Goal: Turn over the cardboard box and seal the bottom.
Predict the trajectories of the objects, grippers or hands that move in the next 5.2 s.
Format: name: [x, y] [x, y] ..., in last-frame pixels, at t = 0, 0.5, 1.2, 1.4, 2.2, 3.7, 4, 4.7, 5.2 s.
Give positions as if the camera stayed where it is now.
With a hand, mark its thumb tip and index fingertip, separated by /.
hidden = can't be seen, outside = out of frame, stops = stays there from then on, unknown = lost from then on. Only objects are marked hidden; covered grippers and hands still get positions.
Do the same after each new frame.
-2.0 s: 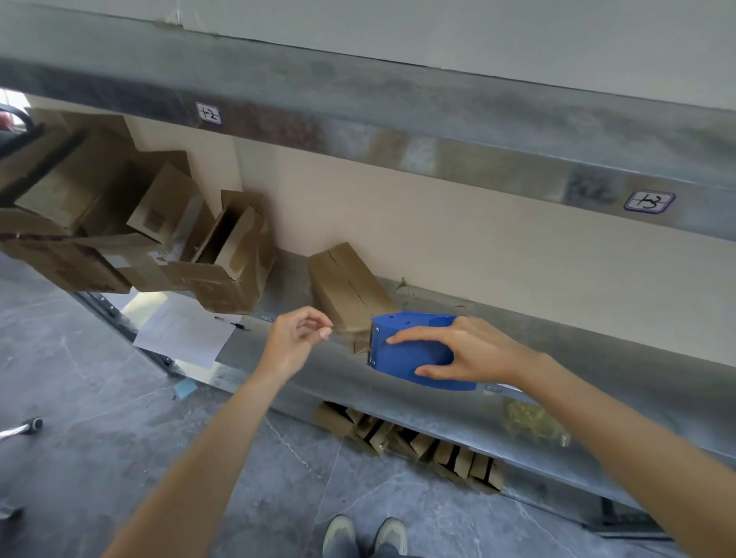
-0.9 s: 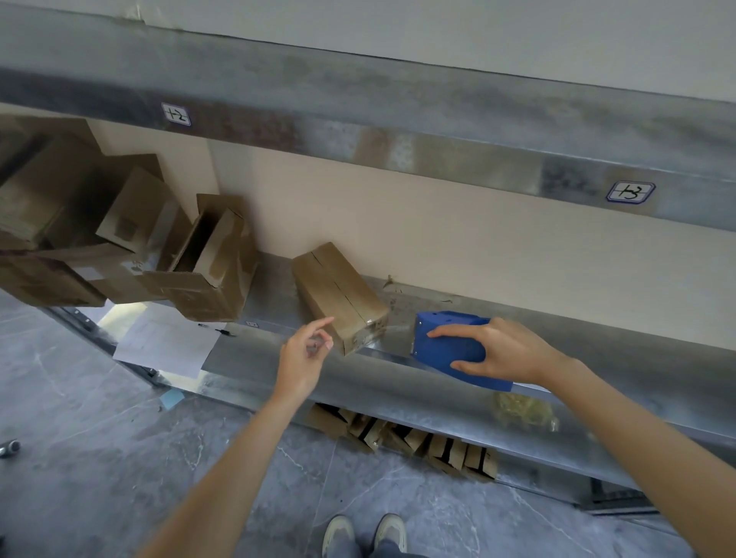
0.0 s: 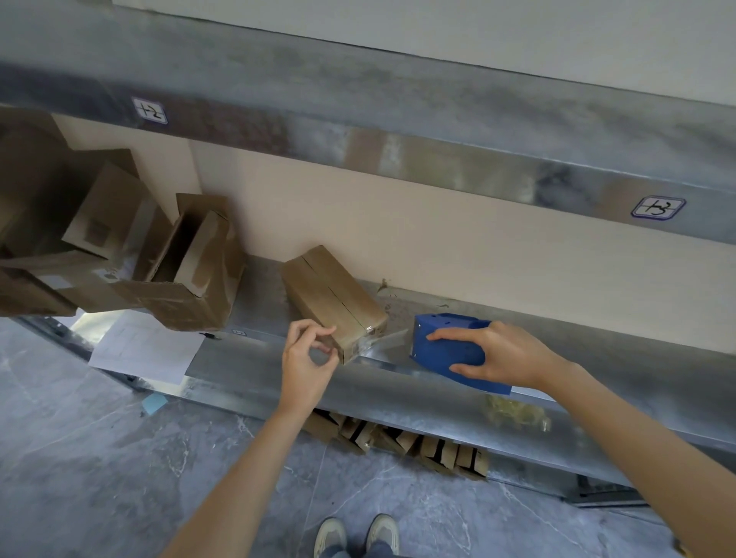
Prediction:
small closed cardboard box: [333, 301] [333, 301] [332, 300] [332, 299] [324, 298] [311, 300] stops
blue tape dispenser: [459, 351] [457, 348] [457, 349] [457, 350] [441, 344] [428, 326] [415, 323] [388, 317] [405, 304]
left hand: [334, 354]/[335, 333] [336, 349]/[335, 337] [327, 341]/[333, 322] [336, 355]/[335, 320] [339, 359]/[323, 319] [318, 355]/[306, 314] stops
right hand: [452, 360]/[428, 330] [449, 357]/[427, 326] [450, 357]/[427, 327] [449, 358]/[426, 328] [435, 354]/[410, 326] [423, 342]/[395, 315] [405, 334]/[381, 310] [370, 334]/[348, 300] [394, 308]/[398, 270]

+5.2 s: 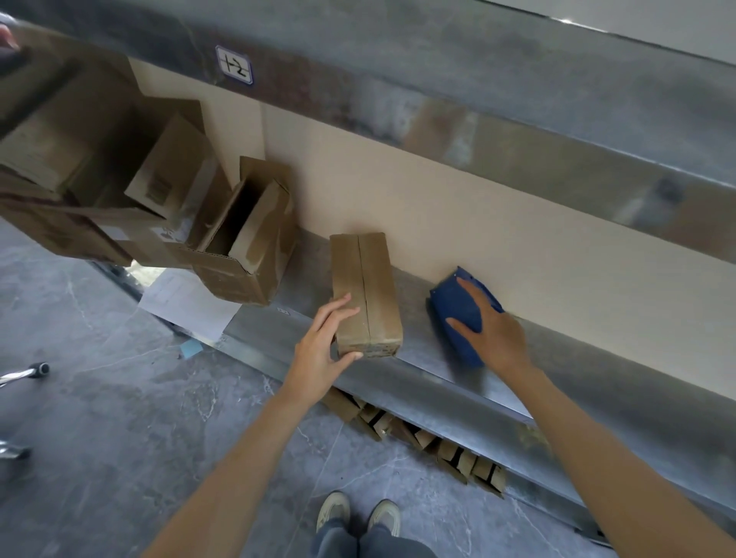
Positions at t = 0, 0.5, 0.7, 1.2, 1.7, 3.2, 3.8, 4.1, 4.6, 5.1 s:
left hand: [363, 354]/[359, 310] [363, 355]/[358, 310] [363, 355]/[358, 310] [364, 353]/[357, 301] [360, 349]/[353, 303] [335, 336]/[352, 305] [334, 337]/[354, 306] [335, 332]/[351, 309] [339, 320]/[350, 310] [363, 336]/[350, 309]
right hand: [451, 317]/[463, 277] [451, 326]/[459, 279] [453, 331]/[469, 277] [429, 335]/[440, 282] [381, 351]/[384, 309] [403, 326]/[386, 308] [405, 326]/[388, 307] [400, 321]/[389, 308] [396, 318]/[388, 310] [380, 330]/[384, 311]

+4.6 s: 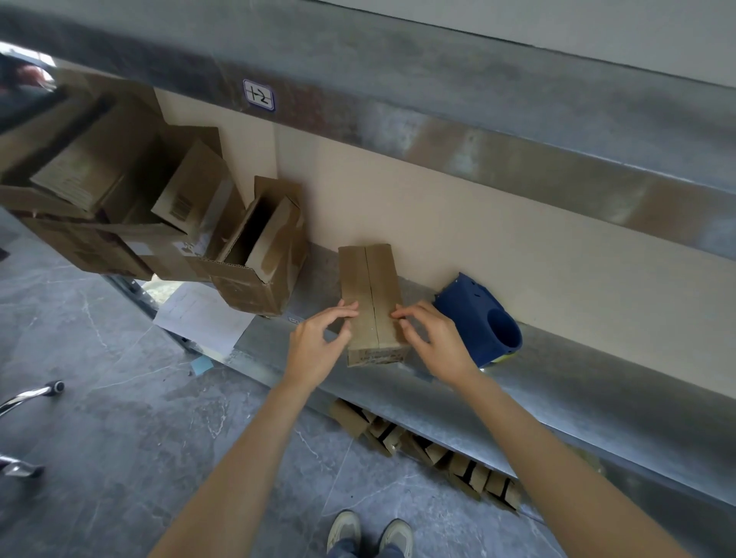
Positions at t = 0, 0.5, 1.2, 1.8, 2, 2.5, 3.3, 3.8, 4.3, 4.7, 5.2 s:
small closed cardboard box: [373, 304] [373, 302] [376, 305] [376, 304] [375, 303] [379, 312] [367, 305] [386, 292] [388, 297] [385, 299] [390, 296]
left hand: [348, 326]/[359, 316] [372, 340]/[359, 315] [373, 353]/[362, 312] [374, 352]/[361, 313] [364, 358]/[361, 313] [344, 345]/[345, 316] [338, 343]/[326, 292] [341, 300]/[327, 277] [375, 325]/[353, 283] [376, 326]/[353, 286] [402, 342]/[367, 292]
right hand: [403, 322]/[395, 315] [388, 334]/[392, 316] [388, 352]/[392, 317] [380, 349]/[393, 317] [393, 353]/[392, 318] [397, 362]/[387, 327] [420, 318]/[412, 289] [426, 344]/[424, 320] [419, 343]/[413, 332] [419, 339]/[424, 304] [427, 340]/[421, 320]

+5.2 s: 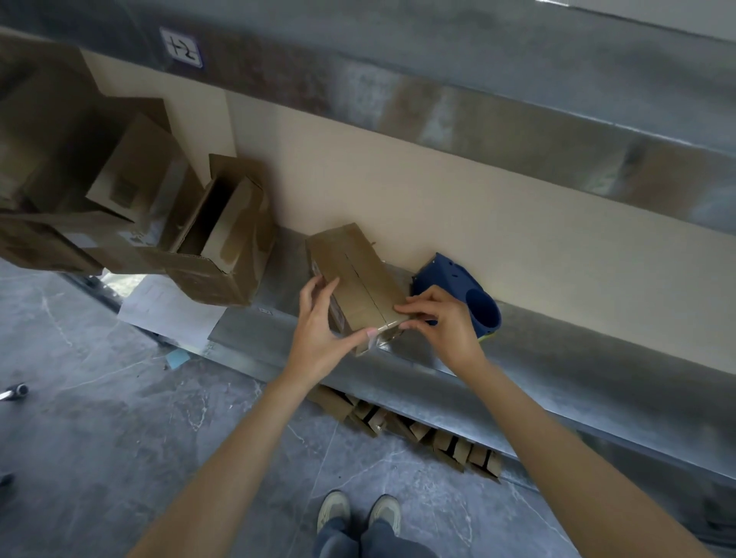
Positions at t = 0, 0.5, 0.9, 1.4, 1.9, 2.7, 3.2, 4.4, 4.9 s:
small closed cardboard box: [355, 286] [358, 290] [352, 299] [349, 307] stops
blue tape dispenser: [455, 298] [455, 302] [451, 303] [451, 304] [463, 303] [397, 340] [395, 363] [496, 364] [494, 357]
left hand: [377, 330]/[340, 278] [370, 343]/[339, 281] [356, 339]/[331, 281] [345, 343]/[321, 287] [335, 336]/[313, 281] [331, 305]/[356, 285] [330, 320]/[348, 320] [338, 341]/[341, 310] [342, 341]/[344, 316]
right hand: [404, 326]/[397, 305] [426, 302]/[426, 284] [441, 308]/[447, 271] [442, 316]/[441, 259] [454, 308]/[444, 255] [391, 348]/[365, 310] [386, 375]/[361, 334] [488, 370]/[467, 333] [485, 365]/[464, 327]

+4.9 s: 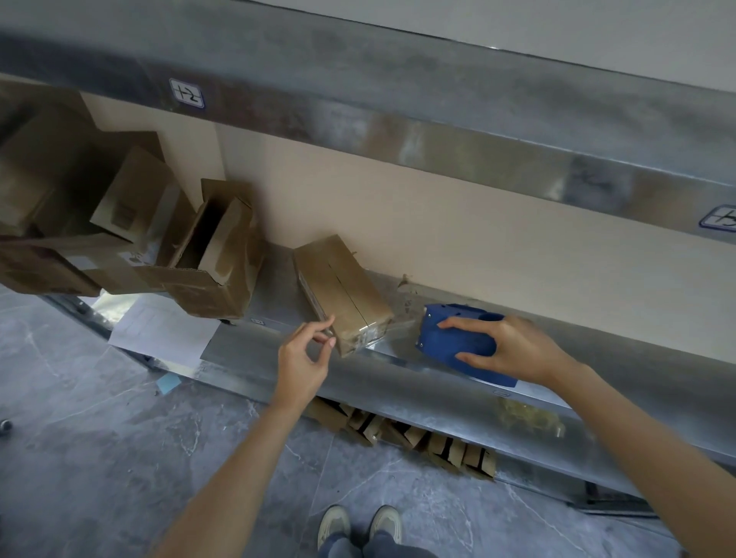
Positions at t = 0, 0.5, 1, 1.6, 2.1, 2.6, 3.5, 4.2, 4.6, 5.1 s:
small closed cardboard box: [343, 293] [339, 291] [339, 289] [337, 291] [337, 293] [334, 294] [326, 292] [328, 286] stops
blue tape dispenser: [467, 343] [469, 340] [469, 341] [469, 340] [469, 340] [469, 339] [449, 330] [423, 315] [413, 300] [418, 300]
left hand: [331, 341]/[332, 318] [334, 337]/[332, 330] [336, 341]/[332, 317] [324, 317]/[328, 310] [336, 342]/[333, 309] [362, 349]/[339, 305] [332, 354]/[326, 305] stops
right hand: [461, 352]/[440, 320] [462, 350]/[442, 318] [462, 349]/[442, 317] [461, 349]/[442, 316] [462, 347]/[442, 315] [461, 345]/[441, 312] [446, 343]/[421, 315] [411, 338]/[391, 308] [398, 313]/[390, 279] [410, 307]/[408, 265]

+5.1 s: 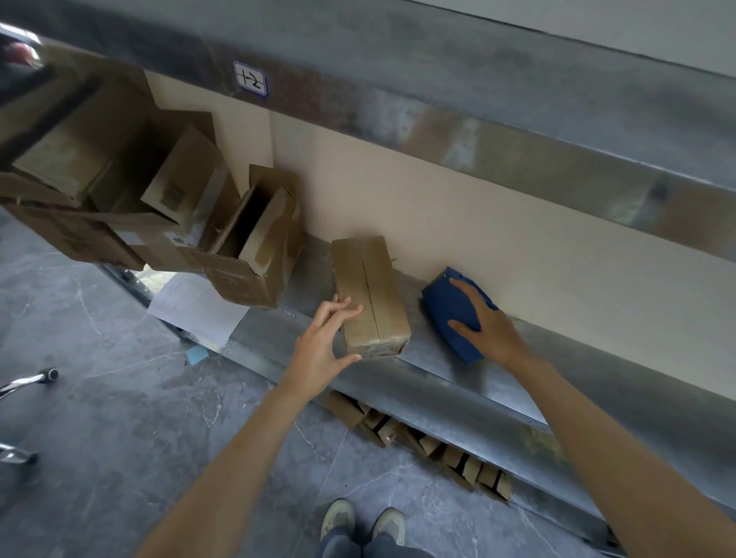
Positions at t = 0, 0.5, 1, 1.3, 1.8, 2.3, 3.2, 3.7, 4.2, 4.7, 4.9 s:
left hand: [361, 358]/[359, 307] [365, 360]/[360, 307] [368, 358]/[362, 306] [362, 350]/[360, 307] [361, 338]/[361, 315] [344, 334]/[359, 306] [346, 334]/[357, 309] [370, 337]/[362, 309] [376, 343]/[361, 310] [385, 354]/[373, 311] [365, 340]/[367, 301]
right hand: [449, 320]/[452, 276] [456, 320]/[475, 276] [395, 356]/[393, 308] [397, 345]/[397, 315] [387, 337]/[396, 319] [406, 328]/[396, 313] [401, 324]/[395, 312] [383, 345]/[395, 315] [382, 346]/[395, 314] [410, 333]/[405, 301] [409, 342]/[408, 310]

